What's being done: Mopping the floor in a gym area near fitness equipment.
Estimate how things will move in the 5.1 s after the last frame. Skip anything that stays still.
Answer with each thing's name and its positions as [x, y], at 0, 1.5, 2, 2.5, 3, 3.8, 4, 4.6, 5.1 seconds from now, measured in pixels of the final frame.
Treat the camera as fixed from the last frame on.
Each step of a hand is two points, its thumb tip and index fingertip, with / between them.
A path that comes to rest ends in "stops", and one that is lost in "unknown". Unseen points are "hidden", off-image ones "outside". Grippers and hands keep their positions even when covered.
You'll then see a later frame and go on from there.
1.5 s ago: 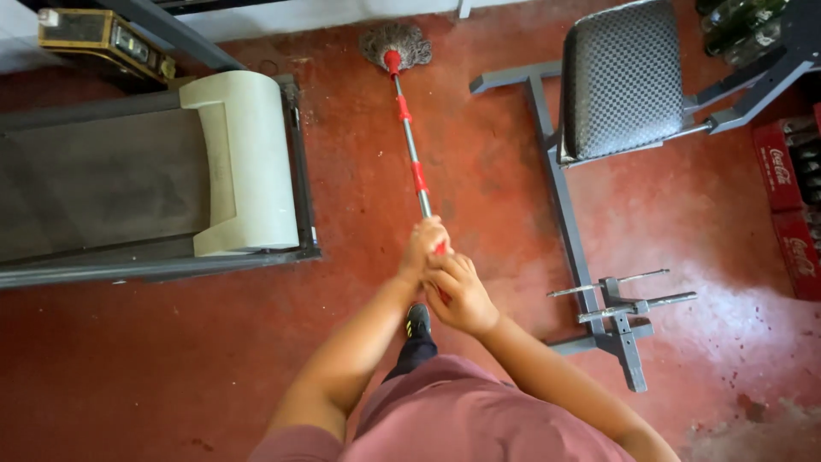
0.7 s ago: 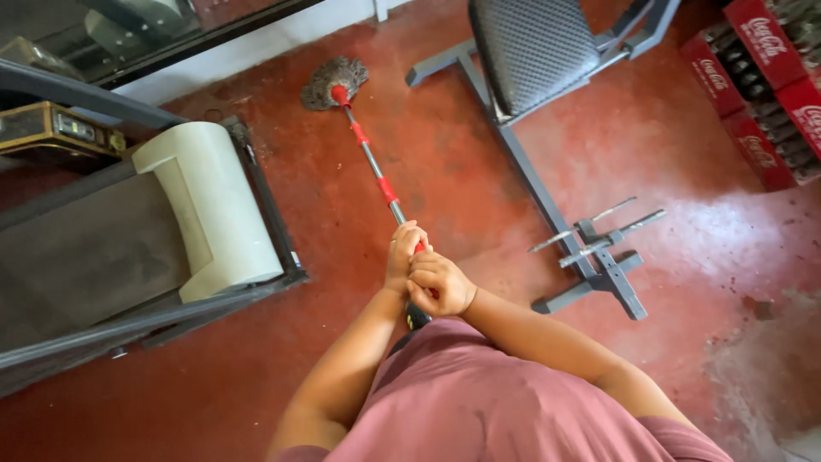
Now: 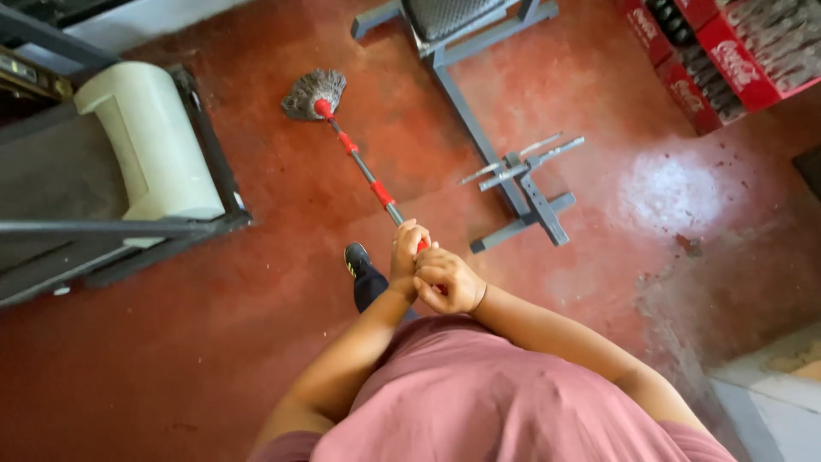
string mop with red and silver handle: [366, 169] [263, 213] [245, 253] [302, 230] [360, 205] [291, 164] [282, 168] [208, 293] [272, 411]
left hand: [440, 246]/[424, 248] [325, 291]/[320, 303] [312, 326]/[311, 335] [379, 292]/[365, 303] [408, 251]/[396, 258] [364, 244]/[348, 243] [353, 257]/[335, 253] [294, 305]/[281, 281] [354, 411]/[339, 399]
right hand: [413, 280]/[420, 286] [258, 337]/[273, 348] [237, 383]/[254, 393] [306, 361]/[318, 371] [377, 312]/[380, 322] [305, 275]/[318, 282] [278, 290]/[291, 297] outside outside

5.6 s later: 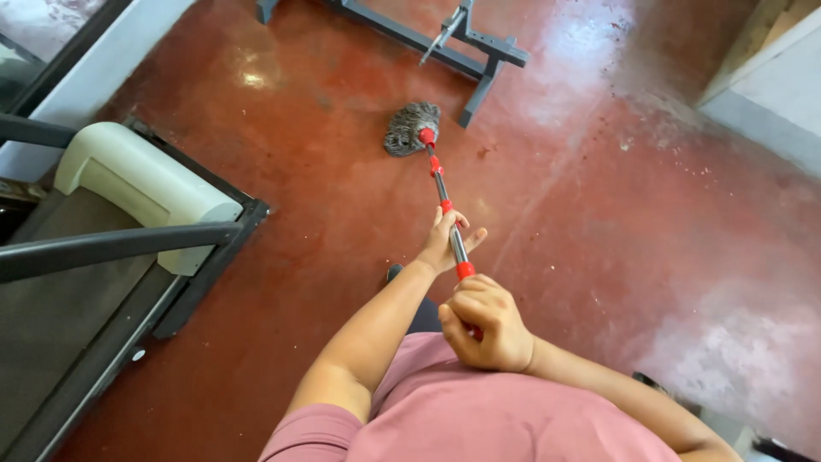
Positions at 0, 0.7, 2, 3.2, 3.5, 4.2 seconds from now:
string mop with red and silver handle: [441, 187] [390, 112] [314, 17] [432, 145] [433, 130] [410, 72]
left hand: [481, 235]/[463, 227] [433, 206]/[427, 176] [340, 90]/[348, 105] [455, 226]/[440, 238] [441, 197]/[436, 221] [429, 152]/[421, 169]
right hand: [441, 304]/[464, 329] [394, 189]/[399, 204] [271, 76]/[279, 93] [389, 235]/[398, 249] [386, 210]/[404, 228] [366, 119]/[376, 145]

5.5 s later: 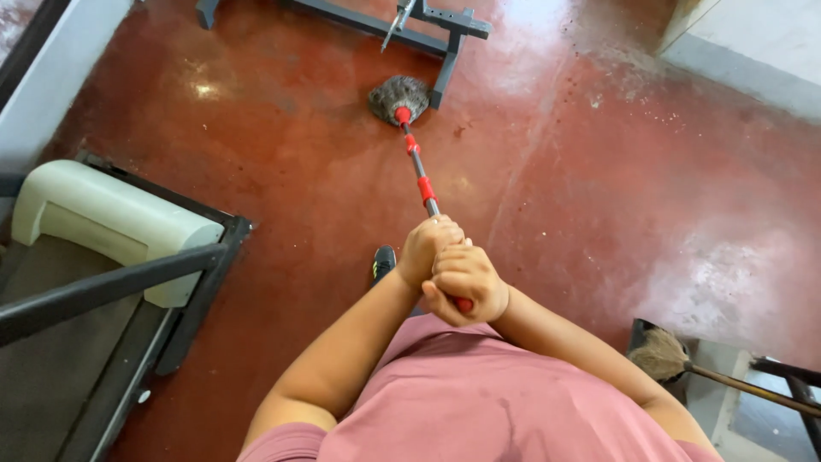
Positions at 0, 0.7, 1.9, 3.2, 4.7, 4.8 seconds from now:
string mop with red and silver handle: [418, 167] [368, 150] outside [586, 139] outside outside
left hand: [462, 232]/[458, 248] [446, 213]/[440, 226] [414, 33]/[411, 50] [718, 257]/[695, 213] outside outside/[609, 2]
right hand: [427, 283]/[439, 295] [415, 267]/[422, 271] [396, 80]/[408, 73] [763, 207]/[741, 178] outside outside

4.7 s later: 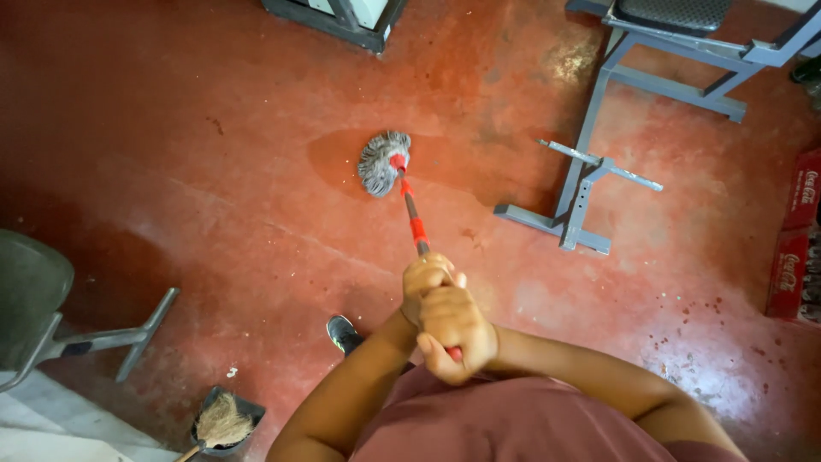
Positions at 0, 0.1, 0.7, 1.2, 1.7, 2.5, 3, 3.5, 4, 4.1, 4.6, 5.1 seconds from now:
string mop with red and silver handle: [412, 209] [408, 196] [414, 198] [414, 177] [439, 168] [310, 122] [253, 67] outside outside outside [268, 40] [208, 35]
left hand: [467, 272]/[450, 292] [455, 259]/[437, 276] [459, 260]/[455, 280] [463, 258]/[457, 264] [459, 250]/[453, 253] [306, 206]/[300, 212] [290, 154]/[275, 159] [333, 64]/[330, 77] [337, 19]/[339, 42] [335, 52]/[339, 72] [306, 133]/[298, 138] [264, 115]/[245, 129]
right hand: [422, 336]/[449, 350] [417, 315]/[440, 326] [429, 309]/[448, 328] [417, 296]/[436, 313] [414, 279]/[433, 291] [235, 241]/[263, 248] [200, 173]/[219, 178] [254, 46]/[272, 58] [289, 12]/[284, 13] [288, 45]/[284, 44] [227, 126]/[224, 129] [176, 124]/[171, 131]

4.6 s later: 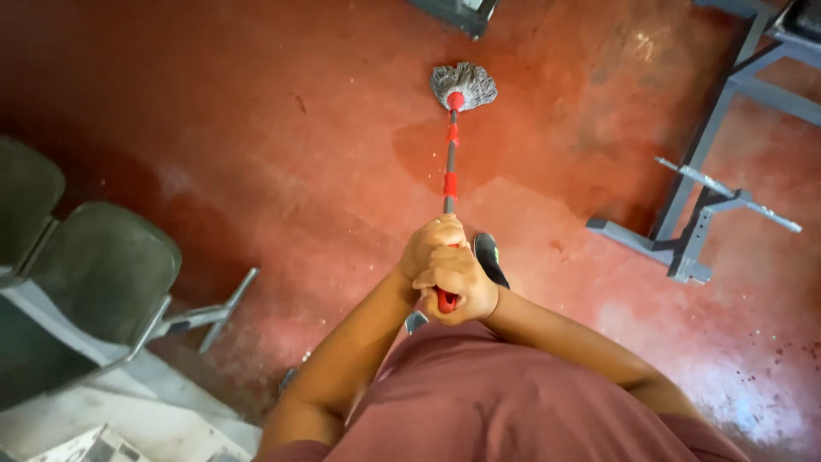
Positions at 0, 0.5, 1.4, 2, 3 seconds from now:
string mop with red and silver handle: [452, 158] [420, 195] [430, 20] outside outside
left hand: [474, 252]/[461, 255] [467, 277]/[443, 291] [474, 185]/[448, 162] [528, 68]/[526, 87] [618, 84]/[607, 72]
right hand: [424, 289]/[418, 289] [411, 343]/[401, 346] [452, 137]/[444, 131] [506, 95]/[497, 99] [681, 17]/[643, 70]

